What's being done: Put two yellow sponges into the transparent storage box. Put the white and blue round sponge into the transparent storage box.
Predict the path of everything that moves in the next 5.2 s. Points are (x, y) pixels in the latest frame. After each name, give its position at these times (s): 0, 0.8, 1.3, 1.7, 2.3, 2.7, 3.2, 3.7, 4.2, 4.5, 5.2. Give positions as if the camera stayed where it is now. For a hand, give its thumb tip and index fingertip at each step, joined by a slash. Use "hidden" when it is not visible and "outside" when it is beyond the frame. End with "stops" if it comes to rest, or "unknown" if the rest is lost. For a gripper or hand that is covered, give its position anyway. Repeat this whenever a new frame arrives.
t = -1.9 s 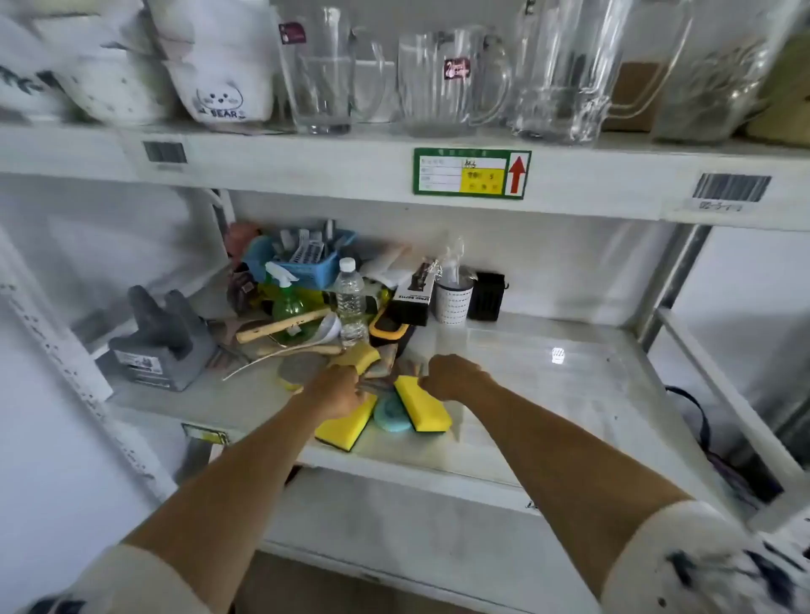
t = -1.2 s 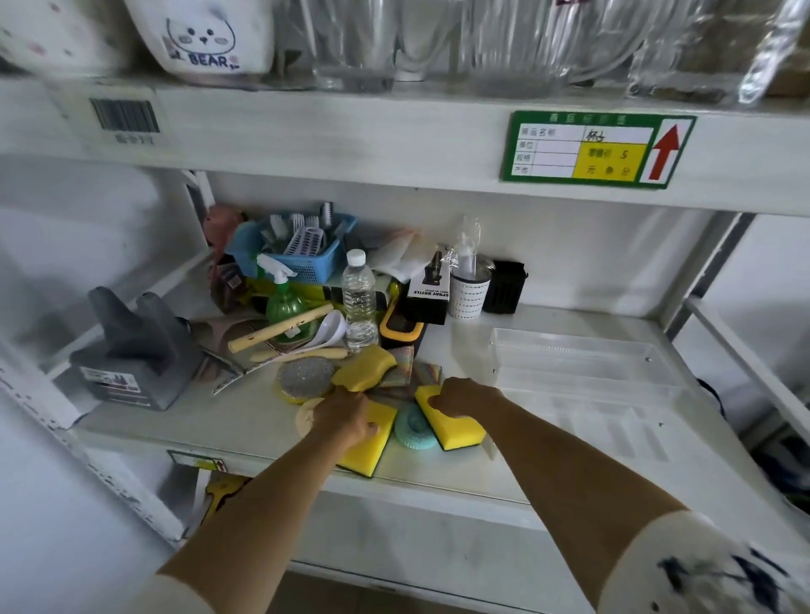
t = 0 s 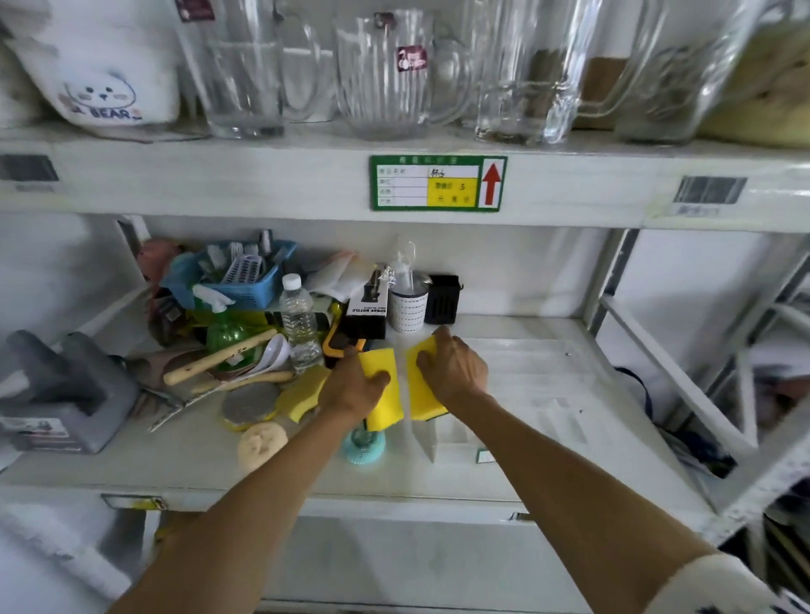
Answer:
yellow sponge with green scouring side: (381, 387) (446, 378) (459, 408) (449, 415) stops
yellow sponge with green scouring side: (423, 380) (477, 387) (475, 412) (460, 418) (468, 420) stops
white round sponge: (262, 446) (262, 446) (262, 446) (262, 446) (262, 446) (270, 444) (284, 436) (371, 376) (501, 377) (506, 409) (499, 426)
blue round sponge: (363, 444) (363, 444) (363, 444) (363, 444) (363, 444) (358, 443) (355, 425) (427, 350) (548, 384) (548, 410) (548, 424)
left hand: (385, 372)/(354, 352) (449, 395)/(426, 383) (470, 431)/(448, 385) (456, 431)/(440, 394) (325, 408)/(323, 405) (263, 430)/(234, 433) (290, 427)/(251, 414) (377, 369)/(353, 356) (502, 372)/(492, 348) (507, 393)/(496, 369) (484, 402)/(483, 392)
right hand: (425, 352)/(440, 338) (481, 393)/(500, 382) (475, 417)/(480, 397) (471, 398)/(466, 396) (364, 387)/(369, 388) (357, 430)/(374, 413) (351, 419)/(369, 396) (429, 340)/(439, 335) (555, 370)/(561, 366) (560, 396)/(561, 384) (560, 403)/(567, 392)

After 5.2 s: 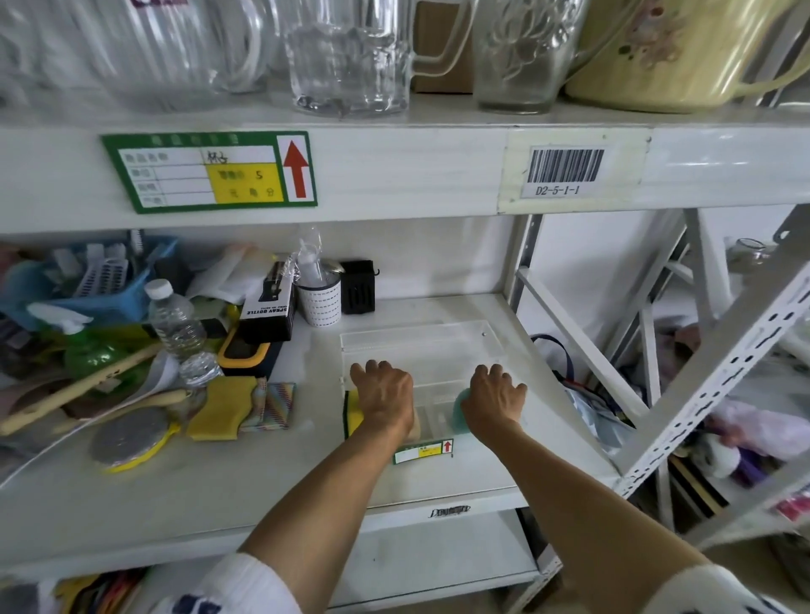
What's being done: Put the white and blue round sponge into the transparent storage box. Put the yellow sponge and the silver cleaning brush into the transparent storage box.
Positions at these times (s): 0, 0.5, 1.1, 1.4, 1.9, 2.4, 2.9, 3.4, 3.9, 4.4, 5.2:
wavy yellow sponge: (221, 408) (221, 408) (221, 408) (221, 408) (221, 409) (213, 413) (222, 388) (361, 340) (494, 348) (501, 374) (502, 397)
round silver and yellow scrubber: (133, 438) (133, 438) (133, 438) (133, 438) (141, 432) (137, 436) (128, 420) (303, 337) (370, 319) (367, 337) (364, 348)
left hand: (395, 401)/(394, 389) (360, 362)/(359, 366) (146, 434)/(134, 434) (119, 450)/(85, 455) (140, 431)/(99, 442) (147, 445)/(95, 451) (132, 423)/(94, 423) (298, 340)/(273, 335) (365, 321)/(344, 312) (359, 337)/(339, 323) (340, 344)/(337, 328)
right hand: (474, 390)/(481, 376) (390, 335)/(395, 334) (242, 403)/(258, 397) (221, 405)/(254, 390) (210, 401)/(260, 385) (196, 411)/(246, 392) (218, 382)/(251, 374) (363, 334)/(383, 336) (493, 352)/(513, 348) (492, 378)/(519, 381) (430, 354)/(444, 336)

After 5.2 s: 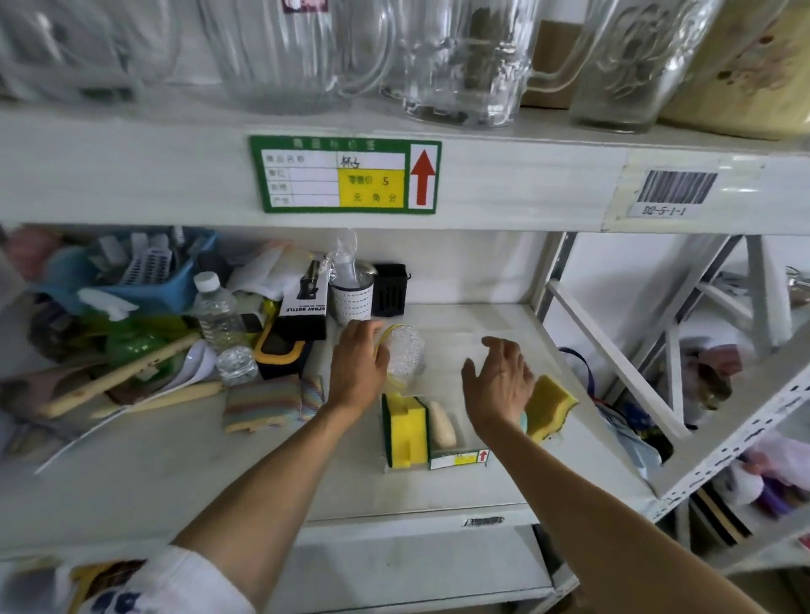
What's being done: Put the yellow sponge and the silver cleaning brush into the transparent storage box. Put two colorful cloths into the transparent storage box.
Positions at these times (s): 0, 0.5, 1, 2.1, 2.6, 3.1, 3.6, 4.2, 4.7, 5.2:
rainbow striped cloth: (262, 403) (262, 403) (279, 398) (250, 423) (285, 346) (421, 288) (472, 314) (460, 344) (457, 342) (447, 347)
rainbow striped cloth: (311, 396) (311, 396) hidden (286, 392) (343, 315) (493, 301) (486, 340) (482, 353) (479, 352) (495, 357)
left hand: (382, 346)/(379, 331) (259, 384)/(246, 368) (265, 408)/(252, 375) (241, 413)/(219, 413) (265, 349)/(257, 341) (402, 292)/(395, 281) (458, 316)/(461, 307) (455, 332)/(460, 328) (448, 322)/(451, 306) (423, 331)/(426, 321)
right hand: (471, 362)/(485, 344) (315, 369)/(318, 346) (302, 398)/(301, 379) (290, 395)/(303, 381) (358, 333)/(362, 317) (511, 320)/(513, 311) (508, 339)/(504, 326) (502, 351)/(497, 332) (496, 351)/(498, 315) (460, 357)/(456, 352)

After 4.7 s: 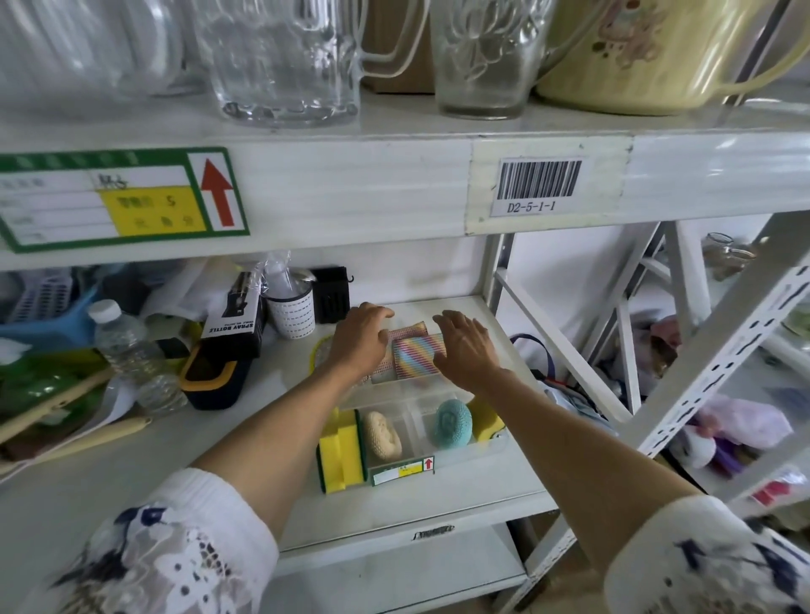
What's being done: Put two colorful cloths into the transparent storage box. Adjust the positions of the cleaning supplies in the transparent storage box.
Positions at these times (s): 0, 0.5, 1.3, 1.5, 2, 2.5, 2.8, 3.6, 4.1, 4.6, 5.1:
left hand: (383, 328)/(387, 310) (347, 344)/(351, 331) (324, 444)/(319, 417) (327, 438)/(322, 417) (318, 412)/(323, 422) (329, 410)/(330, 422) (342, 455)/(333, 398) (333, 454)/(337, 398) (332, 453)/(340, 401) (339, 454)/(343, 410) (333, 461)/(337, 402)
right hand: (436, 353)/(436, 315) (392, 366)/(389, 361) (353, 456)/(348, 414) (356, 447)/(350, 408) (352, 426)/(351, 389) (360, 418)/(355, 399) (350, 452)/(359, 390) (362, 448)/(353, 401) (360, 451)/(354, 401) (364, 450)/(358, 403) (357, 451)/(348, 402)

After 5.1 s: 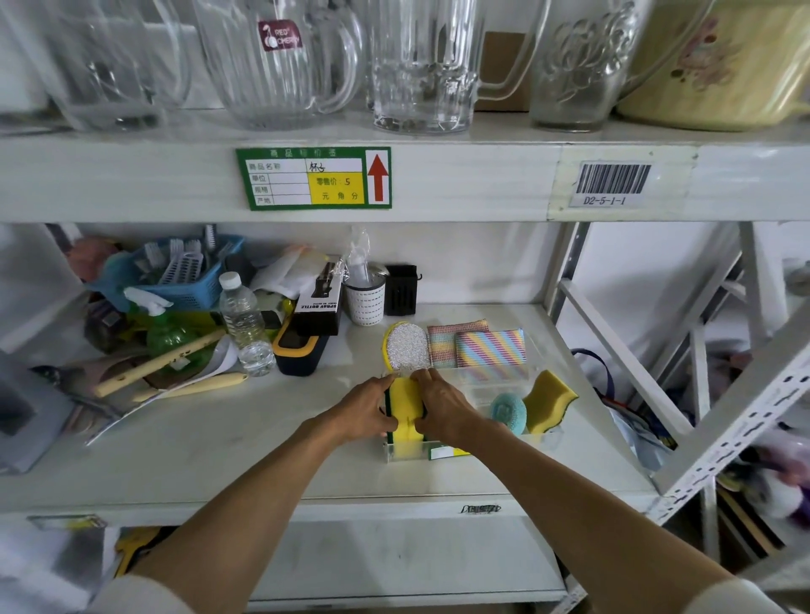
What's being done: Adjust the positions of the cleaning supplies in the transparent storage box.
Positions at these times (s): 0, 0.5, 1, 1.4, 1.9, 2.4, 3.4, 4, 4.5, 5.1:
white round sponge: hidden hidden (448, 420) (460, 428) hidden hidden (438, 406) stops
wavy yellow sponge: (548, 401) (548, 401) (548, 401) (548, 401) (548, 401) (548, 401) (548, 403) (557, 395) (551, 374) (551, 374)
left hand: (399, 425)/(404, 377) (405, 431)/(401, 373) (439, 380)/(442, 358) (446, 400)/(442, 385) (454, 410)/(447, 388) (443, 393)/(440, 383) (524, 384)/(528, 371) (544, 397)/(548, 393) (499, 367)/(503, 351) (388, 349)/(374, 335)
right hand: (419, 422)/(414, 379) (421, 426)/(415, 377) (494, 366)/(487, 352) (513, 397)/(516, 380) (503, 406)/(507, 380) (503, 389)/(506, 367) (557, 367)/(573, 358) (552, 379)/(562, 377) (519, 340)/(526, 336) (425, 334)/(417, 309)

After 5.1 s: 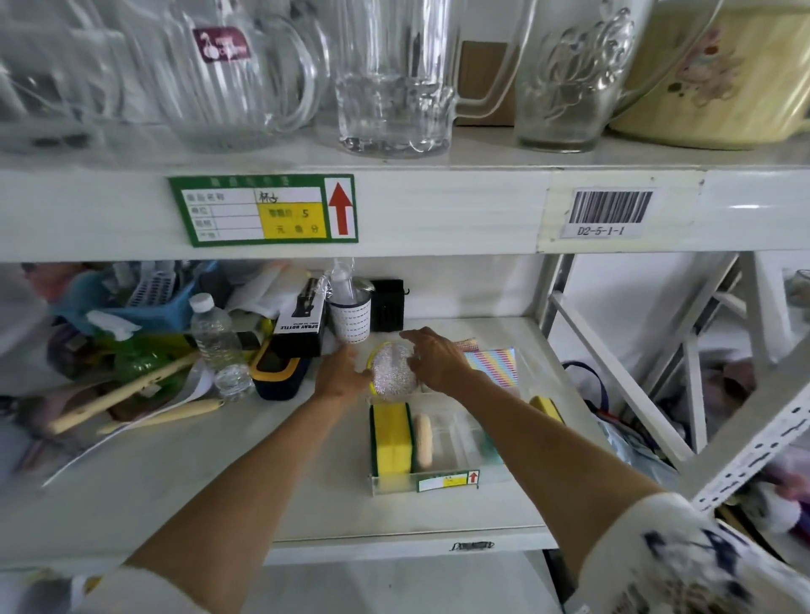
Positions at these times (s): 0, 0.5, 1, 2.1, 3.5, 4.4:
left hand: (372, 373)/(357, 357) (370, 371)/(373, 365) (375, 363)/(378, 350) (442, 361)/(448, 337) (448, 367)/(448, 350) (356, 385)/(354, 403)
right hand: (411, 357)/(402, 330) (412, 349)/(406, 342) (426, 351)/(422, 344) (499, 350)/(499, 344) (513, 358)/(514, 337) (537, 383)/(538, 389)

